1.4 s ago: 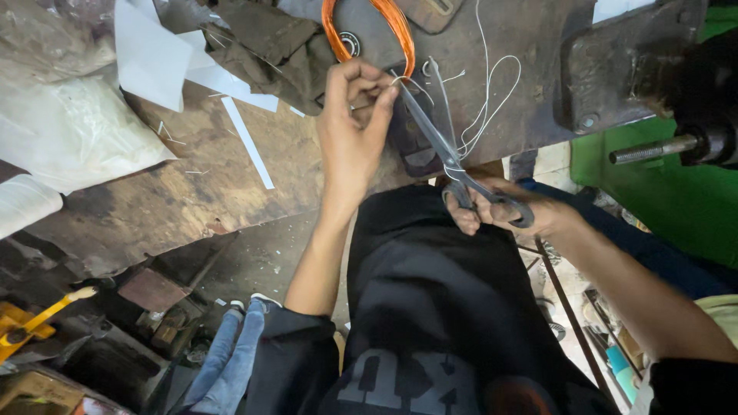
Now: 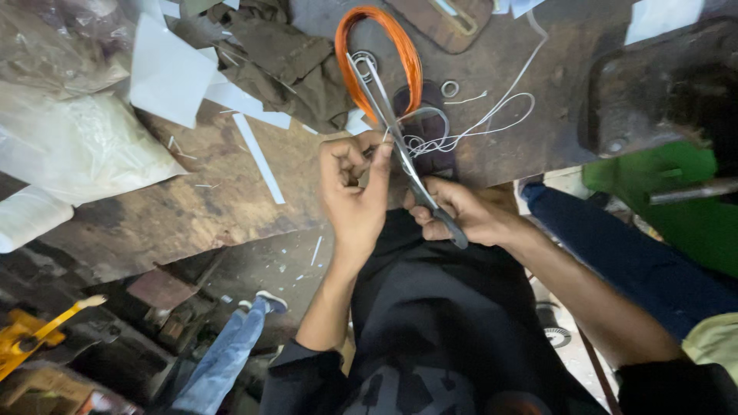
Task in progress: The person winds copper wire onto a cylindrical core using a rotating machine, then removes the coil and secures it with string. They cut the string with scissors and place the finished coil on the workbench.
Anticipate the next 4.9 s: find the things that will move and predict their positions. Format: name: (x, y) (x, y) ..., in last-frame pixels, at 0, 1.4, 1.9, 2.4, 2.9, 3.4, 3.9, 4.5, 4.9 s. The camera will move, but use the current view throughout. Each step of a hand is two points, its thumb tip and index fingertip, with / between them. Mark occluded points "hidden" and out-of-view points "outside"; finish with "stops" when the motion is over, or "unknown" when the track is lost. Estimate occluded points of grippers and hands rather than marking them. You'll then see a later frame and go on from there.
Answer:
large metal scissors: (407, 165) outside outside outside outside outside outside stops
copper wire coil: (378, 67) hidden hidden hidden hidden hidden hidden (295, 330) outside
loose white string: (473, 127) outside outside outside outside outside stops
left hand: (380, 152)/(357, 162) (545, 280)/(559, 284) unknown
right hand: (420, 240)/(406, 210) outside outside outside outside outside (686, 39)/outside (418, 131)/(413, 110) (420, 154)/(416, 136)

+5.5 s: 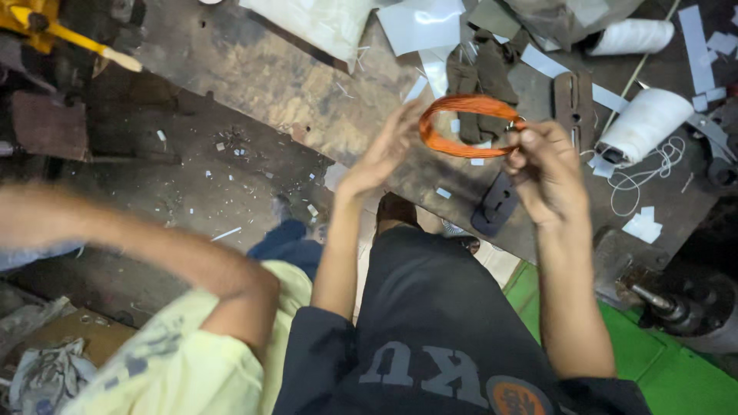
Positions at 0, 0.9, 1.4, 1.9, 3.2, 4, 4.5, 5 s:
copper wire coil: (470, 127) (411, 132) (432, 126) (222, 195) hidden hidden hidden hidden
large white thread spool: (643, 124) (643, 124) (643, 124) (643, 124) (643, 124) (643, 124) outside outside
dark purple slotted plate: (497, 203) (497, 203) (497, 203) (497, 203) (497, 203) outside outside outside
loose white string: (640, 175) (640, 175) (640, 175) (640, 175) (640, 175) (640, 175) (640, 175) outside
left hand: (413, 152)/(412, 103) (402, 134)/(405, 125) (417, 119)/(419, 110) (221, 217)/(206, 205) (549, 138)/(540, 133) outside outside outside
right hand: (527, 139)/(530, 136) (419, 170)/(424, 87) (432, 159)/(450, 99) (486, 178)/(500, 124) (683, 185)/(681, 157) outside outside unknown

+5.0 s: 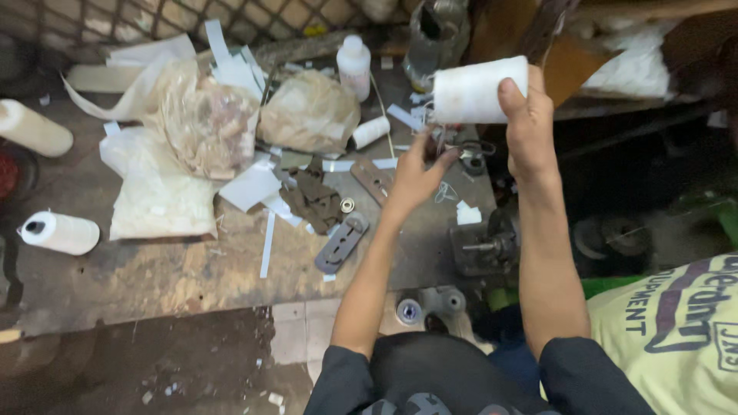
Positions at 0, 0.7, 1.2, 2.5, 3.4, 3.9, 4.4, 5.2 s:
large metal scissors: (467, 148) (467, 148) (467, 148) (467, 148) (467, 148) (455, 141) (475, 152) (496, 164)
large white thread spool: (480, 92) (519, 87) (505, 107) (441, 182) (414, 95) (442, 129) hidden hidden
dark purple slotted plate: (340, 243) (340, 243) (340, 243) (340, 243) (340, 243) (364, 224) (378, 239) (369, 256)
loose white string: (442, 184) (422, 207) (483, 168) (394, 185) hidden hidden hidden hidden
left hand: (448, 158)/(434, 133) (479, 140)/(464, 96) (449, 209)/(455, 198) (424, 201)/(425, 205) (415, 243)/(413, 239) (366, 255)/(357, 242) (380, 270)/(361, 246) (380, 276)/(355, 254)
right hand: (513, 80)/(505, 67) (557, 111)/(557, 66) (478, 159)/(494, 128) (448, 207)/(464, 165) (413, 120)/(424, 81) (486, 174)/(482, 157) (507, 193)/(511, 182) (388, 199)/(400, 170)

